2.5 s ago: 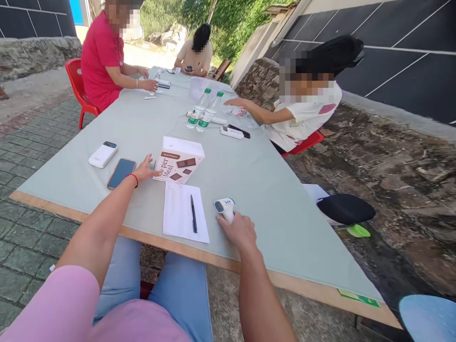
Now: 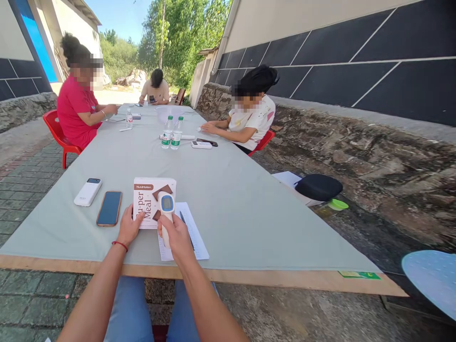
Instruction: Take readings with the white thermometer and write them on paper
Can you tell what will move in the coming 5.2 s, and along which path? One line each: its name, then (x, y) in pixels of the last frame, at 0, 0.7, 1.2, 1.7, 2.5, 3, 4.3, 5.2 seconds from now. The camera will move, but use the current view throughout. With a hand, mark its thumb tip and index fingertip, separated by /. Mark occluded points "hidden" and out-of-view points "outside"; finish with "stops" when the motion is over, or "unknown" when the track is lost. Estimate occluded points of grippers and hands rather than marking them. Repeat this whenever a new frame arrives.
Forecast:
white and blue infrared thermometer: (166, 210) (194, 220) (214, 222) (223, 231) stops
white Super Meal box with chocolate pictures: (154, 202) (154, 202) (155, 182) (157, 182) stops
black pen: (187, 230) (187, 230) (187, 230) (187, 230) (189, 234) (196, 241) stops
left hand: (143, 211)/(141, 206) (143, 211)/(141, 204) (150, 195)/(145, 189) unknown
right hand: (160, 214)/(162, 224) (184, 229)/(182, 217) (214, 230)/(216, 225) (188, 228)/(187, 223) (184, 227)/(176, 223) (179, 235)/(177, 235) (175, 241)/(173, 243) (175, 240)/(174, 243)

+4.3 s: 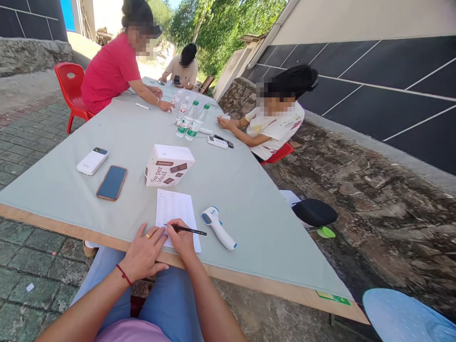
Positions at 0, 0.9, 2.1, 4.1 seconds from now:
white and blue infrared thermometer: (218, 227) (218, 227) (218, 227) (183, 206)
left hand: (170, 268)/(170, 236) (170, 267)/(170, 237) (169, 268)/(169, 237) (159, 173)/(148, 160)
right hand: (169, 226)/(167, 227) (170, 225)/(168, 227) (171, 225)/(169, 226) (175, 207)/(173, 208)

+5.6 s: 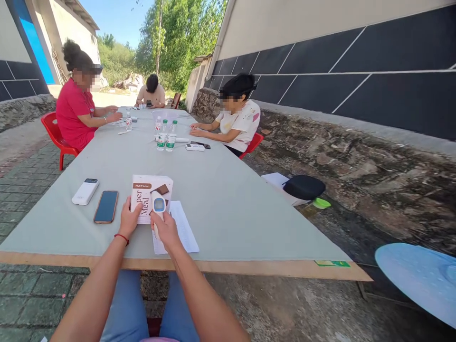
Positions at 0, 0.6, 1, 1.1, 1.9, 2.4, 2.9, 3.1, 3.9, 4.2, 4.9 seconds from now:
white and blue infrared thermometer: (159, 210) (170, 251) (185, 239) (193, 222) (210, 231) stops
white Super Meal box with chocolate pictures: (151, 199) (151, 197) (152, 196) (152, 197) (153, 179) stops
black pen: (175, 226) (175, 226) (175, 226) (175, 226) (175, 226) (179, 224) (185, 235) (182, 235) (182, 237) (184, 237) (187, 236)
left hand: (142, 204)/(137, 197) (141, 202)/(137, 195) (145, 203)/(139, 195) (144, 204)/(139, 197) (148, 188)/(142, 179) (162, 247)/(160, 232) (180, 279)/(173, 251) unknown
right hand: (151, 212)/(152, 219) (160, 267)/(158, 267) (178, 250)/(174, 236) (191, 232)/(191, 220) (173, 226)/(174, 219) (181, 222)/(177, 215) (173, 236)/(171, 236) stops

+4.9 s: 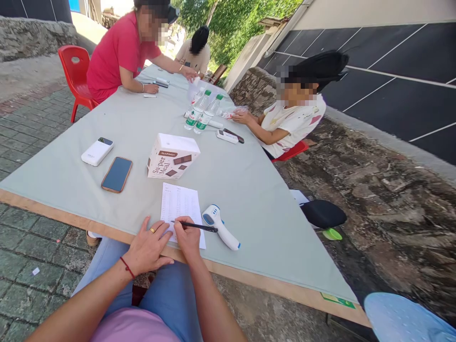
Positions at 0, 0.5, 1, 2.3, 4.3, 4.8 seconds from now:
white and blue infrared thermometer: (220, 227) (220, 227) (220, 227) (212, 217) hidden (209, 233)
white Super Meal box with chocolate pictures: (172, 157) (172, 157) (172, 157) (171, 156) (168, 184) (168, 184)
black pen: (195, 225) (195, 225) (196, 226) (214, 222) (214, 222) hidden
left hand: (175, 262)/(174, 234) (175, 263)/(174, 234) (175, 261)/(174, 234) (162, 170)/(145, 149) (154, 186)/(150, 176) (154, 185)/(149, 173)
right hand: (178, 223)/(175, 222) (177, 222)/(175, 222) (177, 222)/(175, 223) (208, 222)/(215, 212) unknown

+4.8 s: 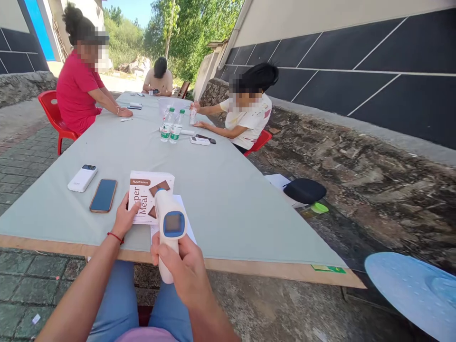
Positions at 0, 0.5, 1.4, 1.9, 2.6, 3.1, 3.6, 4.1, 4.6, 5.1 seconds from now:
white and blue infrared thermometer: (170, 231) (193, 225) (208, 230) stops
white Super Meal box with chocolate pictures: (150, 198) (150, 198) (152, 172) stops
left hand: (140, 201)/(135, 191) (141, 205)/(136, 195) (143, 189)/(131, 177) (159, 248)/(158, 233) (160, 249)/(158, 233) unknown
right hand: (159, 242)/(155, 248) (182, 234)/(175, 225) (176, 223)/(172, 213) (176, 221)/(176, 214) (166, 233)/(164, 234) stops

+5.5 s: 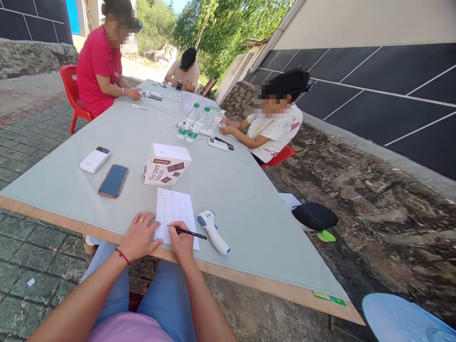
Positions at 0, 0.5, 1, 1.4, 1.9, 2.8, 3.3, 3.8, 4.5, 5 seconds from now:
white and blue infrared thermometer: (213, 232) (213, 232) (208, 222) (207, 223) (196, 208) (174, 190) (176, 194) (199, 211) (209, 219) (214, 229)
white Super Meal box with chocolate pictures: (167, 164) (167, 164) (167, 164) (167, 162) (162, 187) (158, 181) (160, 183) (157, 183) (171, 169) (172, 171)
black pen: (187, 232) (185, 235) (184, 218) (184, 218) (184, 218) (184, 218) (184, 218) (184, 218) (184, 218) (183, 223)
left hand: (160, 241)/(161, 226) (160, 241)/(161, 227) (157, 179)/(137, 164) (158, 173)/(151, 160) (147, 193)/(142, 183) (145, 185)/(144, 181) (146, 188)/(145, 181) (147, 192)/(145, 180) (162, 179)/(157, 166) (157, 233)/(158, 217)
right hand: (172, 227)/(169, 228) (183, 220)/(177, 213) (202, 226)/(210, 217) (205, 229)/(211, 223) (187, 212)/(184, 217) (163, 191)/(160, 200) (163, 200)/(160, 206) (181, 221)/(173, 219) (204, 223)/(203, 214) (179, 220)/(174, 211)

